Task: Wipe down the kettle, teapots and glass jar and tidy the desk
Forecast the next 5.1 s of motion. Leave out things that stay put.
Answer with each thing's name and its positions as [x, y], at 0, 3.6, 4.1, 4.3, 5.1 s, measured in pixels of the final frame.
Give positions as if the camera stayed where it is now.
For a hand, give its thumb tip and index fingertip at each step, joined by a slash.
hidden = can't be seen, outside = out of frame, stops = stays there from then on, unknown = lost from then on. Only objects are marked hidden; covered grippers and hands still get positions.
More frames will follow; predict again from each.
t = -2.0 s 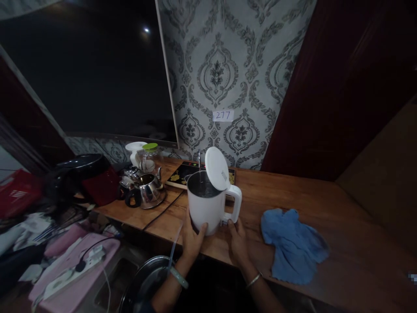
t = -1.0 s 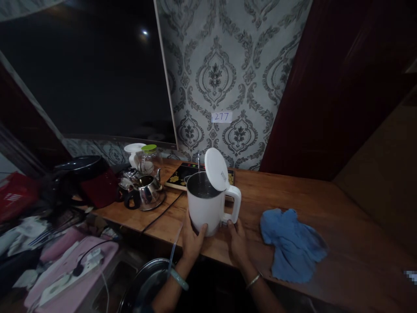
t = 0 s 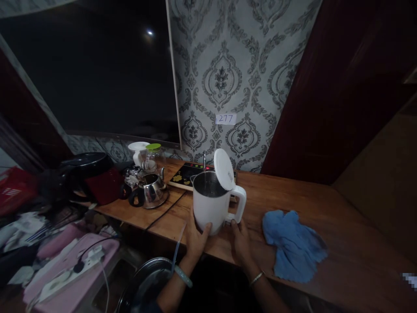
white electric kettle: [211, 205] [211, 205] [221, 212] [221, 213] [222, 219]
left hand: [208, 222]/[193, 207] [195, 200]/[199, 190] [205, 206]/[208, 195] unknown
right hand: [232, 220]/[229, 217] [234, 213]/[232, 213] [247, 225]/[245, 220] [267, 223]/[274, 205] [239, 199]/[244, 175]

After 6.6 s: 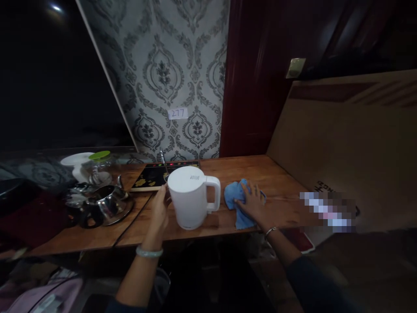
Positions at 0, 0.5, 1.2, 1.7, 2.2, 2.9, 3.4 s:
white electric kettle: [189, 199] [189, 199] [189, 199] [189, 197] [193, 193] [227, 191] [255, 180]
blue cloth: [240, 200] [235, 214] [157, 231] [170, 218] [175, 211] [172, 209] [180, 211]
left hand: [165, 185]/[172, 184] [203, 233]/[201, 236] [167, 231]/[162, 224] [177, 219]/[171, 212] [182, 214]/[176, 209] [179, 214]/[173, 209] [187, 217]/[179, 210]
right hand: [235, 197]/[240, 184] [237, 219]/[233, 207] [215, 203]/[219, 190] [208, 192]/[208, 191] [209, 186]/[209, 186] [247, 180]/[250, 190] [276, 171]/[276, 180]

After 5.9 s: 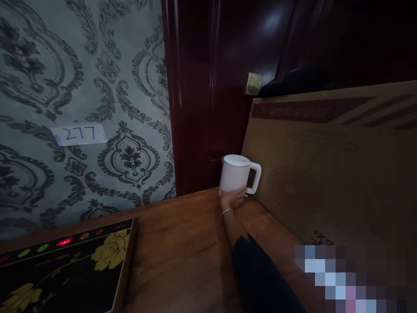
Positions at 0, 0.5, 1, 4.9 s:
blue cloth: hidden hidden outside [204, 198]
right hand: [224, 188]/[246, 186] [225, 189]/[245, 185] [214, 220]/[213, 213] [207, 199]/[204, 190]

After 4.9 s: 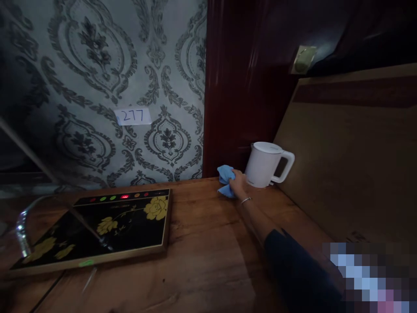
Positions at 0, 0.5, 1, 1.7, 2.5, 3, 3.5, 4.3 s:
blue cloth: [227, 181] [188, 199] [192, 273] outside outside outside outside [129, 290]
right hand: [230, 182]/[228, 174] [188, 207]/[181, 196] [184, 306]/[173, 275] outside outside outside outside outside

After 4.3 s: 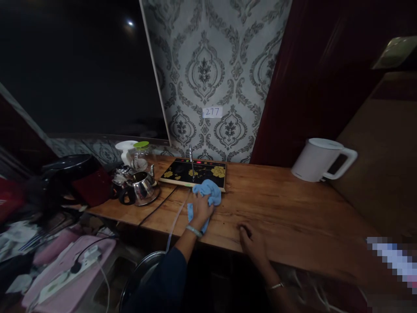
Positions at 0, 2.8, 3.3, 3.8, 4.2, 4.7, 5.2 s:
blue cloth: [206, 198] [298, 219] [301, 219] [302, 223] [302, 223] [301, 223] [302, 228]
steel teapot with black handle: [142, 188] hidden hidden [138, 198] [186, 206] [196, 204] [197, 203]
right hand: [241, 226]/[236, 225] [291, 224]/[296, 213] [293, 223]/[299, 210] [292, 226]/[299, 214] [291, 227]/[299, 216] [291, 228]/[298, 217] [288, 228]/[295, 215]

